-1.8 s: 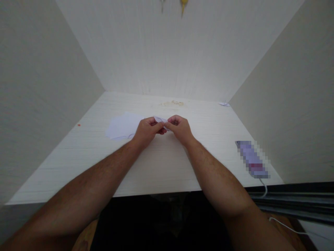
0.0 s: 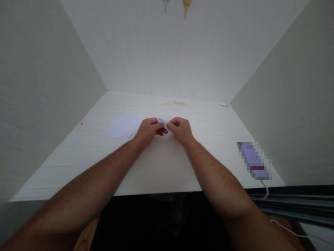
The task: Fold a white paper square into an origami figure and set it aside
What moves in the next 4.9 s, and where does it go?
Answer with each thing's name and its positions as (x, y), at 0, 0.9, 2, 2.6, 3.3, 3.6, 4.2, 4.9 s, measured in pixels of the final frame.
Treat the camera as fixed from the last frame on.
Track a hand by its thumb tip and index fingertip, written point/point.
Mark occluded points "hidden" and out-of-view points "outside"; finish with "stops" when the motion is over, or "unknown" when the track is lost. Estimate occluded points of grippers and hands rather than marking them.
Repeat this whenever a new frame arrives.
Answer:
left hand: (166, 125)/(165, 126) (168, 125)/(164, 126) (166, 123)/(162, 126) (164, 121)/(162, 125) (164, 123)/(161, 125) (162, 120)/(161, 124) (162, 125)/(165, 115) (164, 126)/(163, 129)

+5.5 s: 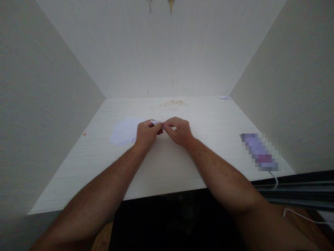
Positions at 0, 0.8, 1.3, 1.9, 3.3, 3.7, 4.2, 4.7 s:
right hand: (165, 125)/(163, 128) (164, 123)/(166, 122) (164, 123)/(167, 123) (164, 124)/(165, 124) (164, 124)/(165, 125) (164, 123)/(167, 126) stops

